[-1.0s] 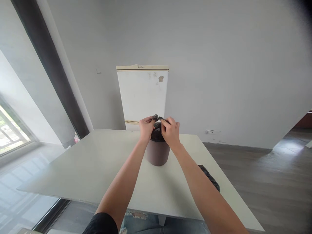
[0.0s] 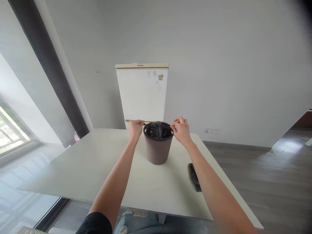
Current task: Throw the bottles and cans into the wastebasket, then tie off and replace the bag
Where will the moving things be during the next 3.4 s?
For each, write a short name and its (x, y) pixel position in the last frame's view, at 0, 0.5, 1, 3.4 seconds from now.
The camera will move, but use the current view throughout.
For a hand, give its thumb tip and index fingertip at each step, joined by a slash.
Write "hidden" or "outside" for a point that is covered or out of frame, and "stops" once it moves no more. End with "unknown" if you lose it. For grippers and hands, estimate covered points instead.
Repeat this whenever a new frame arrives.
filled black trash bag: (158, 130) (158, 131) (158, 134) (192, 147)
left hand: (144, 123)/(145, 122) (141, 124)/(141, 122) (160, 118)/(159, 115) (141, 154)/(133, 158)
right hand: (172, 126)/(172, 129) (178, 128)/(179, 132) (157, 122)/(157, 126) (213, 143)/(215, 147)

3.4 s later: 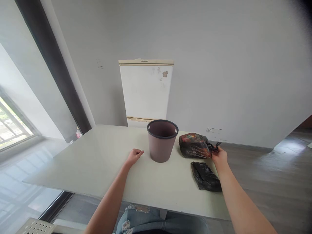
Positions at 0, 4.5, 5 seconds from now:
empty black bin liner: (206, 177) (206, 177) (188, 174)

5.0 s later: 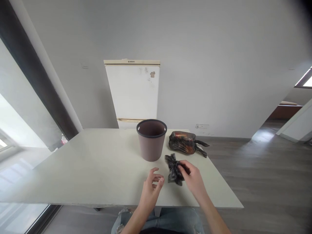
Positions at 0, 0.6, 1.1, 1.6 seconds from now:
empty black bin liner: (175, 170) (165, 164) (156, 170) (160, 182)
left hand: (163, 180)/(161, 170) (137, 169)/(138, 161) (127, 165)/(129, 166) (141, 175)/(145, 173)
right hand: (179, 165)/(177, 167) (182, 168)/(188, 172) (176, 185)/(186, 190) (180, 179)/(184, 172)

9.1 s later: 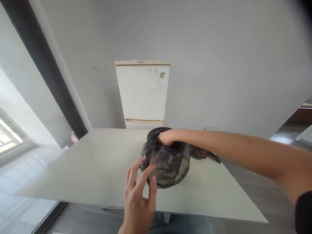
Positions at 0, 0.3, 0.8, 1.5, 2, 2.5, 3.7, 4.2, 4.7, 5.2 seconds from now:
empty black bin liner: (166, 161) (167, 159) (162, 152) (165, 153) (164, 149) (164, 148) (168, 156) (167, 157) (166, 155) (168, 153)
left hand: (151, 177)/(155, 167) (148, 155)/(148, 150) (136, 136)/(137, 136) (143, 146)/(144, 149) (145, 154)/(141, 150) (140, 144)/(141, 136) (159, 165)/(148, 145) (158, 165)/(146, 144) (157, 163)/(143, 144) (160, 161)/(145, 142)
right hand: (157, 134)/(160, 135) (176, 133)/(179, 133) (176, 125)/(178, 129) (179, 132)/(178, 139) (188, 141)/(188, 141) (185, 132)/(182, 130) unknown

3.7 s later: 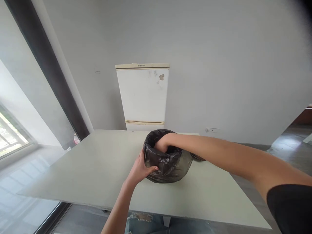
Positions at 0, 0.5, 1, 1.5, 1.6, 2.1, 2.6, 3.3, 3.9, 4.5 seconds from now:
empty black bin liner: (167, 158) (153, 156) (154, 155) (172, 152) (176, 152) (180, 151) (180, 152) (169, 146) (162, 144) (162, 141)
mauve plastic wastebasket: (162, 161) (160, 162) (160, 161) (166, 160) (167, 160) (169, 159) (169, 159) (163, 152) stops
left hand: (157, 166)/(147, 146) (157, 167)/(145, 145) (155, 165)/(142, 145) (158, 162)/(143, 143) (158, 161)/(144, 143) (157, 163)/(144, 144) (157, 163)/(147, 146) (152, 163)/(144, 149) (137, 159)/(135, 170) (139, 163)/(135, 172)

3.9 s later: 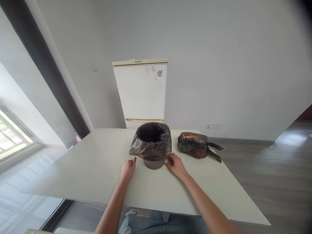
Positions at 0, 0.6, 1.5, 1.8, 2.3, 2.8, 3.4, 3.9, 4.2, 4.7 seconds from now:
filled black trash bag: (193, 144) (193, 144) (192, 144) (191, 145) (201, 161) (173, 175) (152, 178) (156, 175) stops
left hand: (135, 157)/(133, 168) (137, 160)/(133, 170) (145, 171)/(147, 171) (145, 171)/(149, 168) (146, 171)/(151, 162) (144, 171)/(151, 167) (148, 172)/(152, 160) (147, 167)/(151, 172) (155, 164)/(159, 158) (147, 160)/(150, 158)
right hand: (167, 164)/(167, 161) (171, 161)/(173, 162) (204, 144)/(207, 146) (203, 141)/(207, 145) (212, 151)/(212, 154) (181, 162)/(175, 162) (163, 165)/(154, 168) (168, 155)/(163, 153) (162, 156)/(155, 155) (164, 163)/(165, 164)

